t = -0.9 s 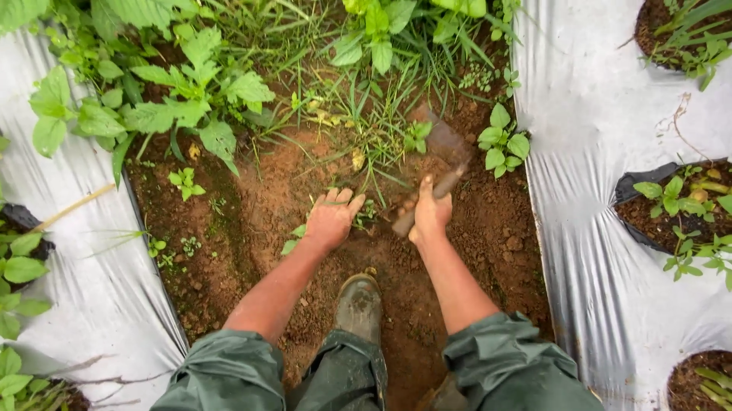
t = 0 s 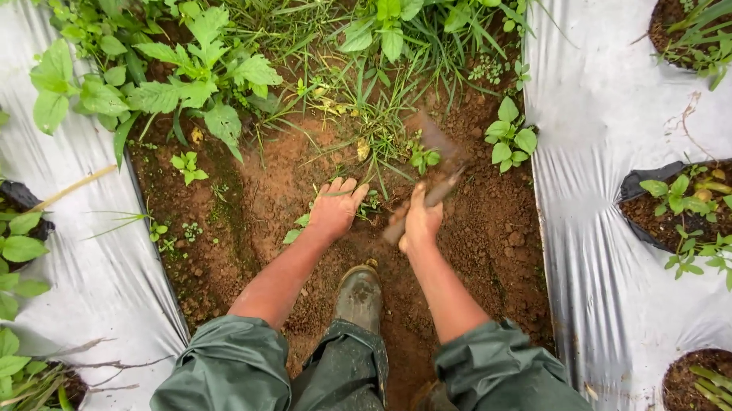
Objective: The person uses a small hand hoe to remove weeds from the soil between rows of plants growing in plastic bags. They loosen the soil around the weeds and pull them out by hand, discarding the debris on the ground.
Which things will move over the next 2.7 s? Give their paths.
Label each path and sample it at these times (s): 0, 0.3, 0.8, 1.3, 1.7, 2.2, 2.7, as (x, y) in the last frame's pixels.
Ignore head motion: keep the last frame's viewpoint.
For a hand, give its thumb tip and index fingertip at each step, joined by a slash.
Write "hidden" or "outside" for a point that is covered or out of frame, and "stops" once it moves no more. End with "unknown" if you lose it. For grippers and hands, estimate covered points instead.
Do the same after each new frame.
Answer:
small hand hoe with wooden handle: (438, 188) (435, 192) (425, 170) (424, 182) (425, 192) (427, 187) (410, 155)
left hand: (350, 205)/(363, 189) (348, 204)/(359, 189) (346, 202)/(356, 191) (342, 203)/(354, 192) (340, 202)/(352, 188) (339, 201)/(347, 187) (335, 202)/(346, 186)
right hand: (421, 185)/(419, 189) (424, 186)/(418, 194) (410, 162)/(411, 172) (408, 180)/(408, 187) (405, 197)/(407, 207) (412, 182)/(409, 192) (392, 157)/(393, 164)

